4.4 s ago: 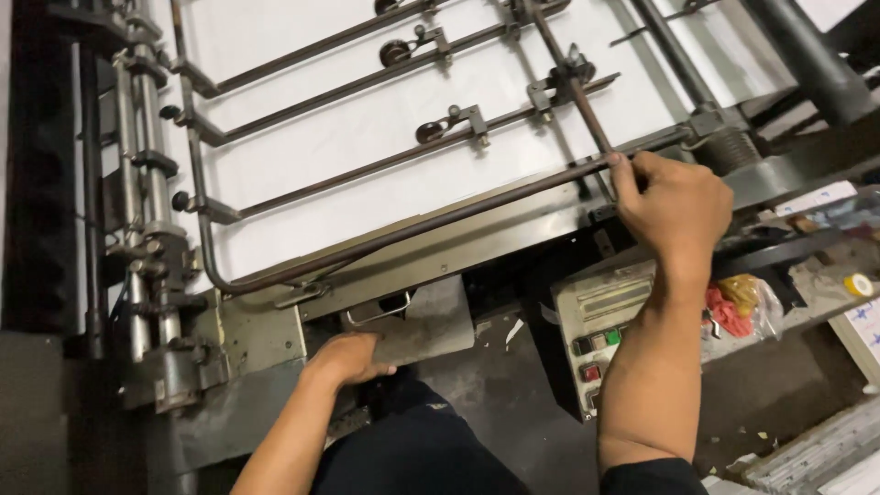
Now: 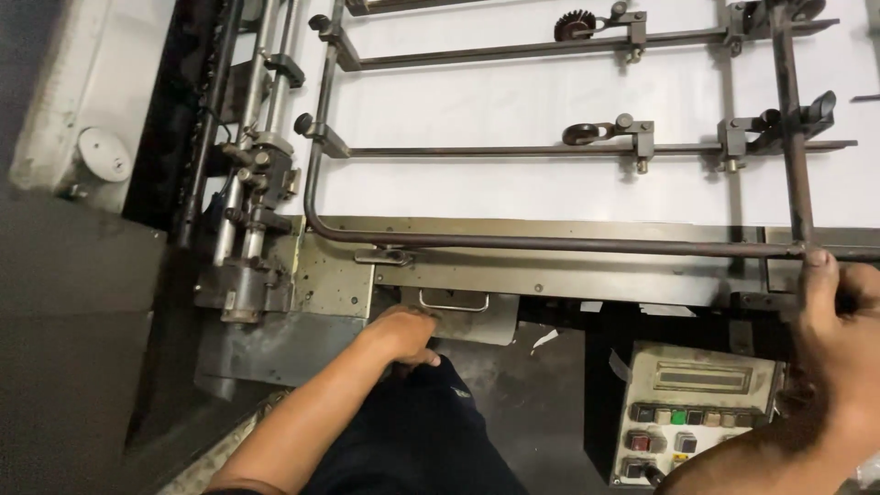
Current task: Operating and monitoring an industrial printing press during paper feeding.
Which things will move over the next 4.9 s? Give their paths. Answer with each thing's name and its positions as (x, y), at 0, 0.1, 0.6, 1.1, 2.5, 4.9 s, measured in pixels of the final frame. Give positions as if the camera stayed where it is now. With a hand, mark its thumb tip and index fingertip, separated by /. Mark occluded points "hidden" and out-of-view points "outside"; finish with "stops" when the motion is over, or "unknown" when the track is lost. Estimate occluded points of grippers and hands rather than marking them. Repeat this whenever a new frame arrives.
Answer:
left hand: (433, 365)/(416, 343) (432, 364)/(418, 338) (437, 355)/(442, 312) (438, 353)/(434, 317) (442, 325)/(438, 283) (435, 344)/(420, 316)
right hand: (821, 268)/(809, 297) (822, 256)/(808, 293) (830, 279)/(830, 321) (826, 271)/(832, 312) (879, 239)/(867, 254) (836, 217)/(836, 225)

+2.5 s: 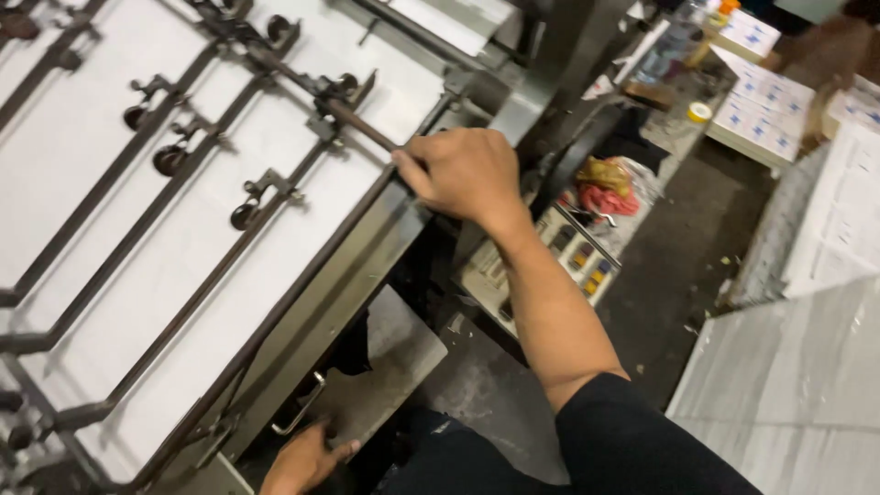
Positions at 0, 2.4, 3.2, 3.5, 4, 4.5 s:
left hand: (354, 442)/(323, 416) (354, 466)/(327, 461) (353, 455)/(323, 426) stops
right hand: (397, 156)/(413, 162) (404, 146)/(419, 144) (381, 165)/(409, 169) stops

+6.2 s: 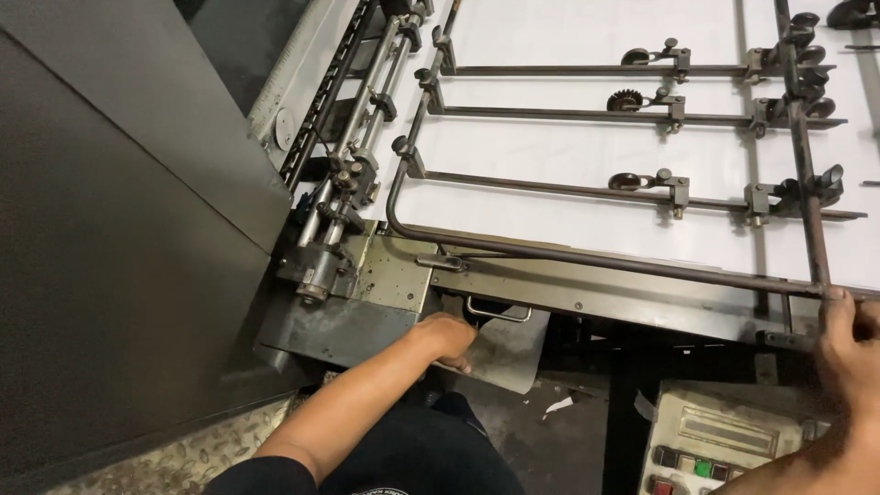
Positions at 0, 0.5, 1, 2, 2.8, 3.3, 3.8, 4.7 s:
left hand: (464, 375)/(459, 345) (465, 378)/(456, 348) (463, 379)/(457, 350) (463, 380)/(459, 350) (463, 383)/(457, 353) (464, 383)/(457, 354) (465, 384)/(458, 355) (470, 380)/(479, 342)

